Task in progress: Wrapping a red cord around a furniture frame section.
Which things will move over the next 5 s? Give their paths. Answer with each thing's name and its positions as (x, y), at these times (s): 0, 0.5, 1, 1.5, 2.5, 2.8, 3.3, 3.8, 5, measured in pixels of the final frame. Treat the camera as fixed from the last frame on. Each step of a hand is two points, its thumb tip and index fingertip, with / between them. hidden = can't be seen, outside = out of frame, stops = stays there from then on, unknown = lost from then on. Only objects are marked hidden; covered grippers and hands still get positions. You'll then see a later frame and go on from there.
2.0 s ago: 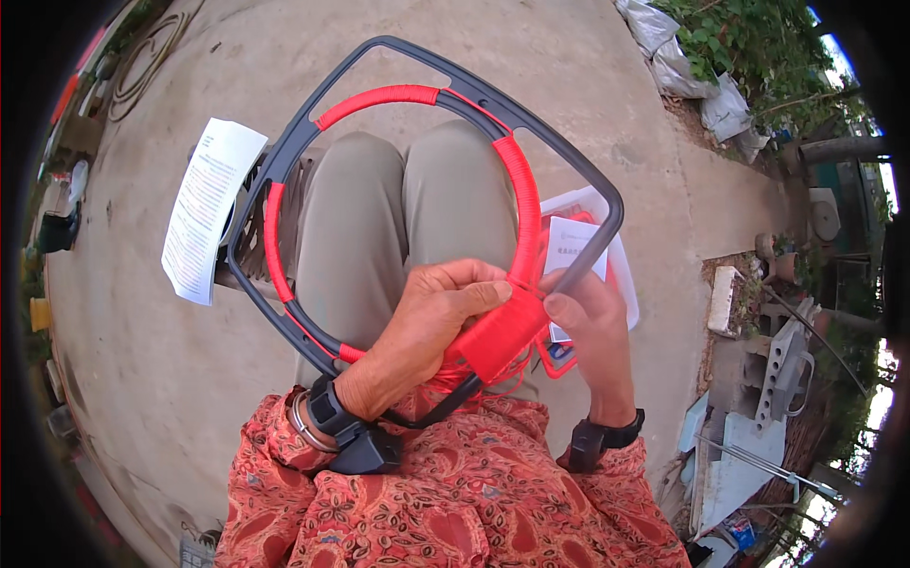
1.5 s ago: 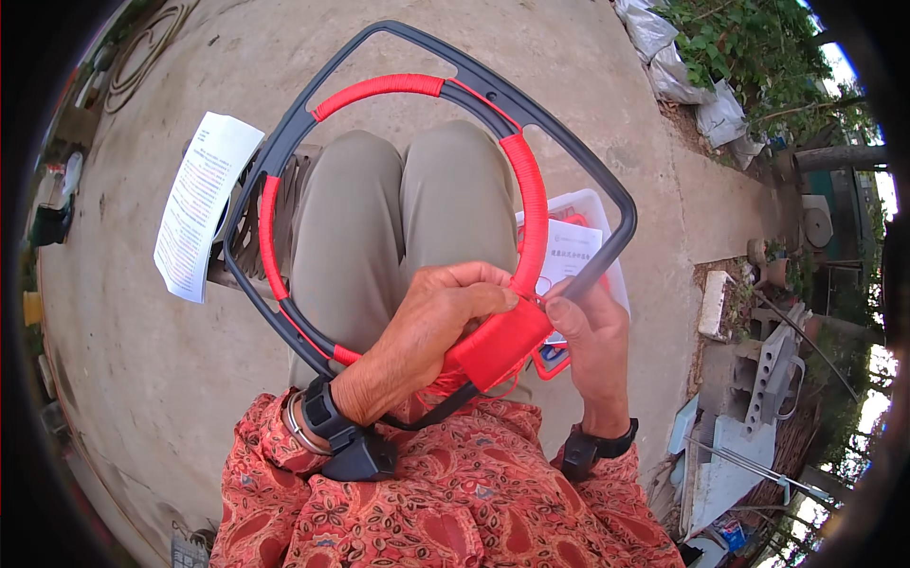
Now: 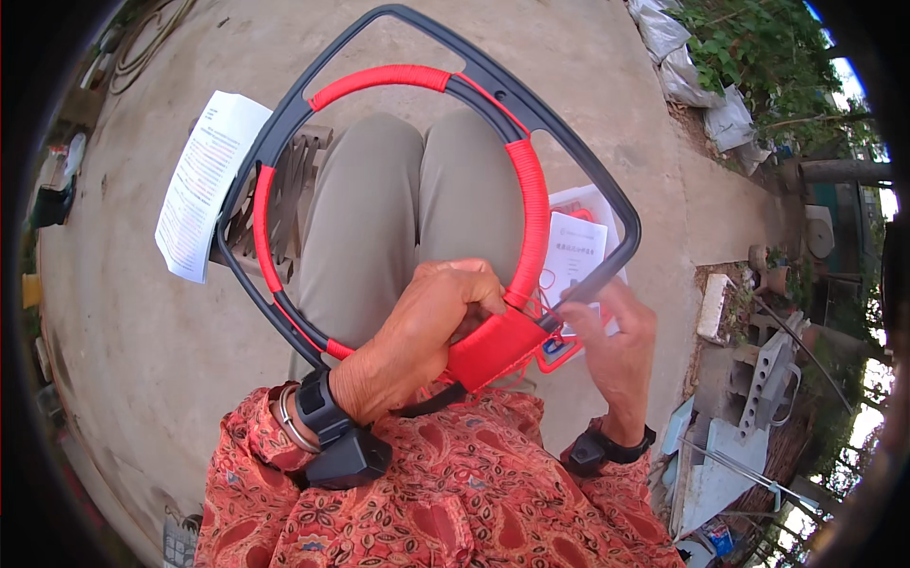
black furniture frame with red-wrapped ring: (405, 213) (431, 217) (460, 219) (466, 220) (473, 222) (474, 224) (475, 225) (487, 227) (454, 214)
left hand: (494, 304)/(496, 304) (527, 320)/(527, 313) (550, 336)/(543, 328) (549, 334)/(545, 332) (552, 339)/(565, 323) (547, 345)/(565, 322) (549, 338)/(559, 329) (548, 344)/(564, 336) (497, 312)/(531, 294)
right hand: (557, 307)/(568, 301) (585, 324)/(588, 291) (579, 340)/(571, 313) (585, 356)/(597, 333) (570, 362)/(571, 345) (565, 368)/(567, 349) (567, 366)/(569, 350) (651, 343)/(685, 318) (634, 247)/(572, 255)

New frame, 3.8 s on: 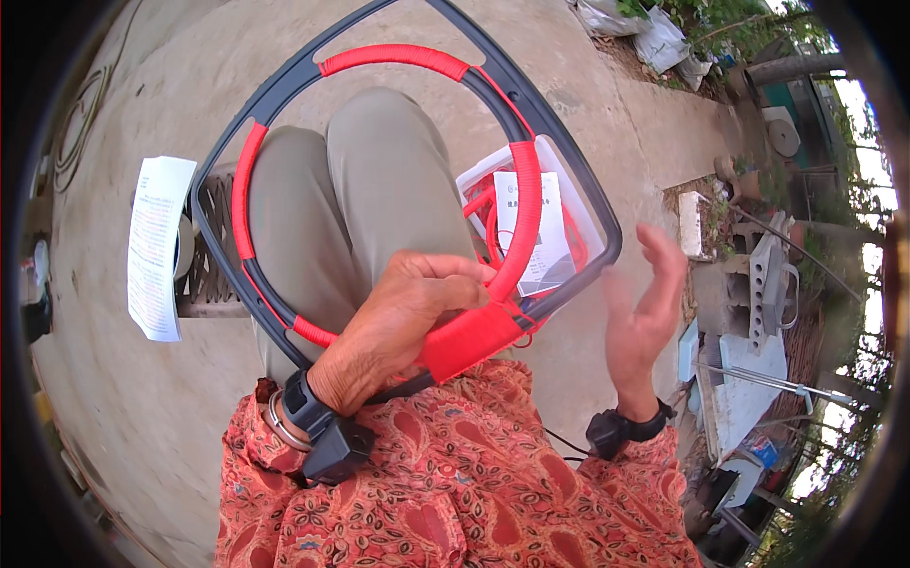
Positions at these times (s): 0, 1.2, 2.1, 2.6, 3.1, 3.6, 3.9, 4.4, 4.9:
black furniture frame with red-wrapped ring: (391, 196) (350, 194) (344, 189) (348, 186) (386, 186) (430, 199) (444, 202) (443, 191) (409, 180)
red cord bundle: hidden (489, 302) (482, 310) (436, 288) (411, 287) (419, 292) (422, 295) (431, 296) (447, 303)
left hand: (485, 295)/(504, 283) (419, 276)/(459, 250) (411, 296)/(437, 226) (426, 306)/(452, 223) (456, 350)/(492, 253) (471, 380)/(512, 283) (468, 387)/(518, 306) (479, 399)/(495, 375) (485, 309)/(487, 300)
right hand: (604, 269)/(637, 234) (542, 170)/(487, 199) (456, 273)/(441, 273) (458, 284)/(440, 272) (485, 301)/(469, 287) (516, 292)/(488, 301) (505, 334)/(492, 336) (512, 347)/(506, 348) (522, 292)/(513, 287)

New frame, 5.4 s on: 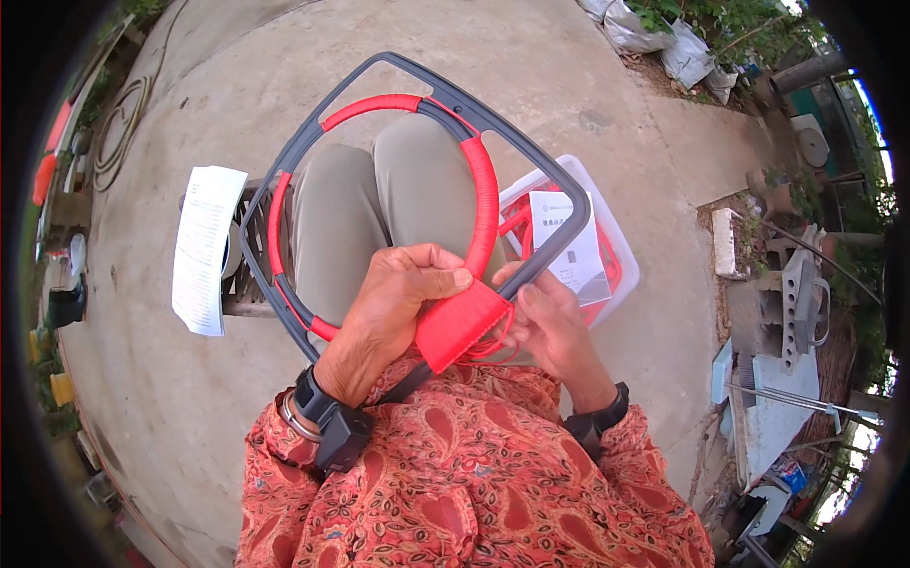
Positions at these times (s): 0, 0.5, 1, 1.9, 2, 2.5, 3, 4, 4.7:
black furniture frame with red-wrapped ring: (395, 216) (388, 214) (381, 214) (343, 225) (331, 225) (308, 228) (307, 237) (303, 243) (294, 260)
red cord bundle: (486, 342) (485, 343) (493, 350) (472, 337) (471, 334) (463, 335) (469, 337) (470, 337) (459, 335)
left hand: (465, 273)/(466, 272) (456, 277)/(468, 279) (474, 285)/(486, 291) (457, 230)/(466, 234) (448, 227)/(457, 232) (428, 231)/(436, 230) (418, 228)/(423, 231) (423, 243)/(422, 231) (387, 219)/(394, 225)
right hand: (520, 289)/(500, 275) (510, 286)/(494, 297) (513, 290)/(510, 314) (542, 219)/(525, 222) (533, 222)/(521, 221) (458, 279)/(464, 284) (578, 204)/(563, 238) (471, 247)/(469, 233) (500, 223)/(505, 213)

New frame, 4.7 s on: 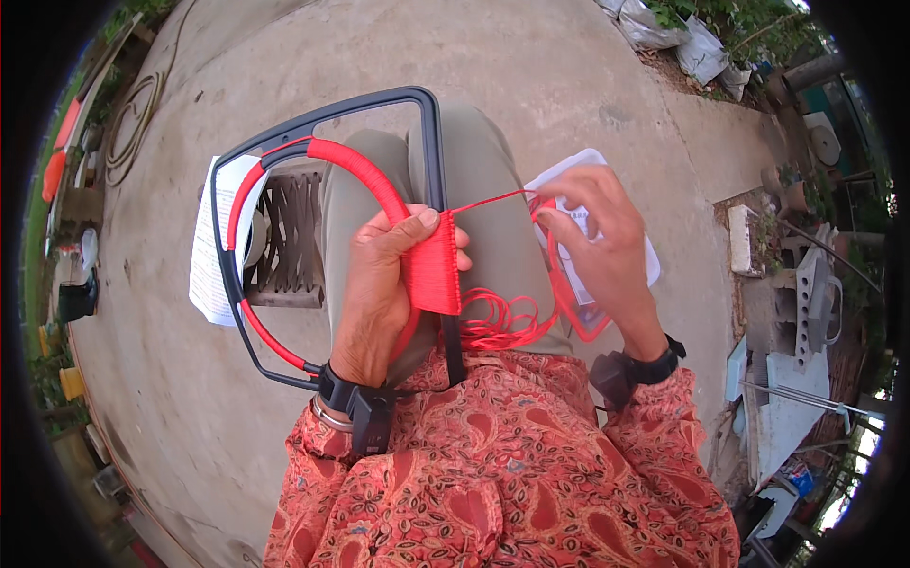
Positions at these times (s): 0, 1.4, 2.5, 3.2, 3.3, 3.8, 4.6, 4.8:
black furniture frame with red-wrapped ring: (334, 248) (314, 228) (353, 217) (392, 195) (393, 195) (361, 79) (229, 247) (248, 257)
red cord bundle: (498, 324) (544, 258) (542, 206) (592, 217) (595, 219) (565, 289) (359, 330) (353, 331)
left hand: (430, 210)/(435, 217) (462, 271)/(464, 225) (480, 250)/(496, 240) (512, 294)/(528, 273) (515, 295)/(529, 272) (316, 163)/(431, 95) (143, 316)/(164, 303) (165, 307)/(181, 294)
right hand: (539, 217)/(543, 207) (545, 284)/(554, 252) (518, 233)/(525, 243) (558, 236)/(548, 236) (560, 239)/(550, 237) (524, 283)/(547, 243) (366, 346)/(339, 310) (362, 349)/(334, 317)

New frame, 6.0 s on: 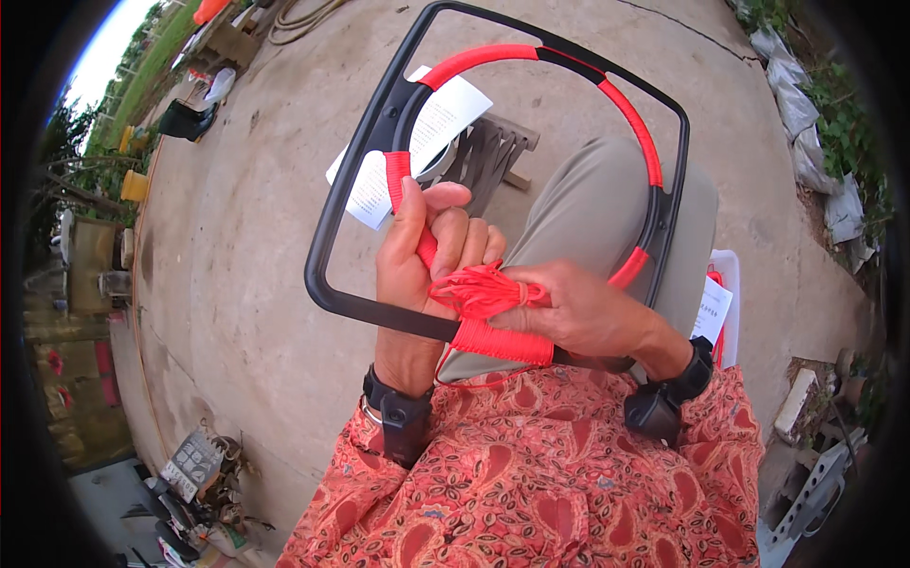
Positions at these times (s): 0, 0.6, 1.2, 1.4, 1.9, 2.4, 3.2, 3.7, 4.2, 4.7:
black furniture frame with red-wrapped ring: (512, 187) (512, 196) (524, 190) (521, 183) (515, 169) (518, 195) (542, 221) (533, 216) (542, 221) (544, 223)
red cord bundle: (488, 291) (497, 279) (505, 287) (511, 289) (537, 288) (528, 334) (502, 296) (515, 324) (503, 305) (525, 325)
left hand: (397, 184)/(460, 190) (398, 179)/(461, 184) (403, 195)/(454, 197) (402, 188)/(458, 187) (386, 179)/(445, 175) (414, 189)/(475, 197) (422, 193)/(478, 201) (434, 203)/(491, 214) (454, 198)/(510, 213) (457, 213)/(511, 221)
right hand: (492, 326)/(483, 302) (502, 301)/(501, 302) (525, 317)/(525, 306) (525, 320)/(522, 309) (539, 313)/(544, 317) (539, 345)/(523, 333) (497, 329)/(502, 336) (515, 352)/(514, 341) (494, 342)/(502, 338) (521, 362)/(523, 349)

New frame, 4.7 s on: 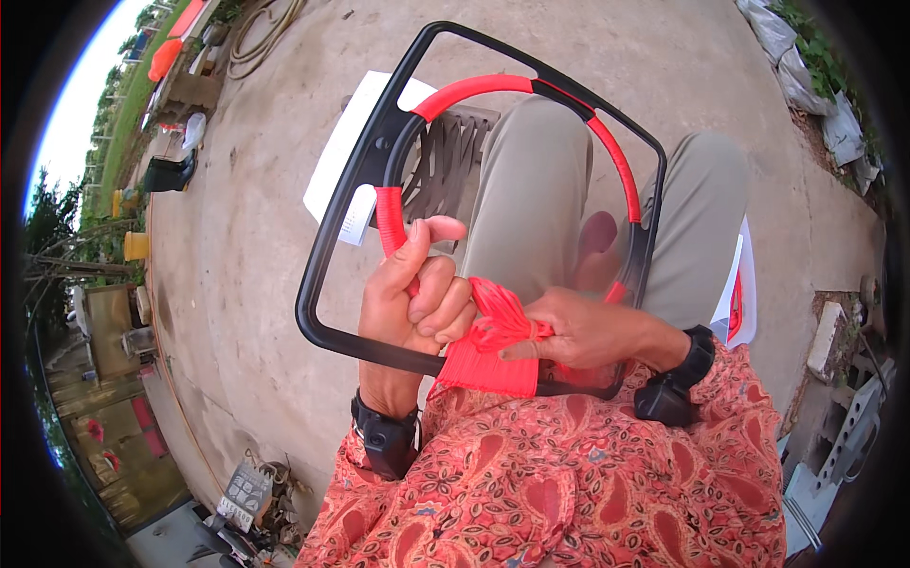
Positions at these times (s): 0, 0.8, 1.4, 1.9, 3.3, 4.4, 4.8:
red cord bundle: (503, 319) (482, 306) (489, 281) (486, 293) (499, 287) (489, 286) (489, 284)
left hand: (403, 225)/(455, 222) (400, 220)/(451, 212) (409, 217)/(454, 208) (414, 221)/(456, 213) (428, 222)/(471, 228) (451, 243)/(478, 238) (451, 239)/(478, 235)
right hand: (501, 359)/(508, 342) (482, 349)/(498, 340) (476, 323)/(478, 323) (480, 352)/(480, 333) (484, 335)/(479, 331) (491, 343)/(506, 357) (490, 340)/(506, 356)

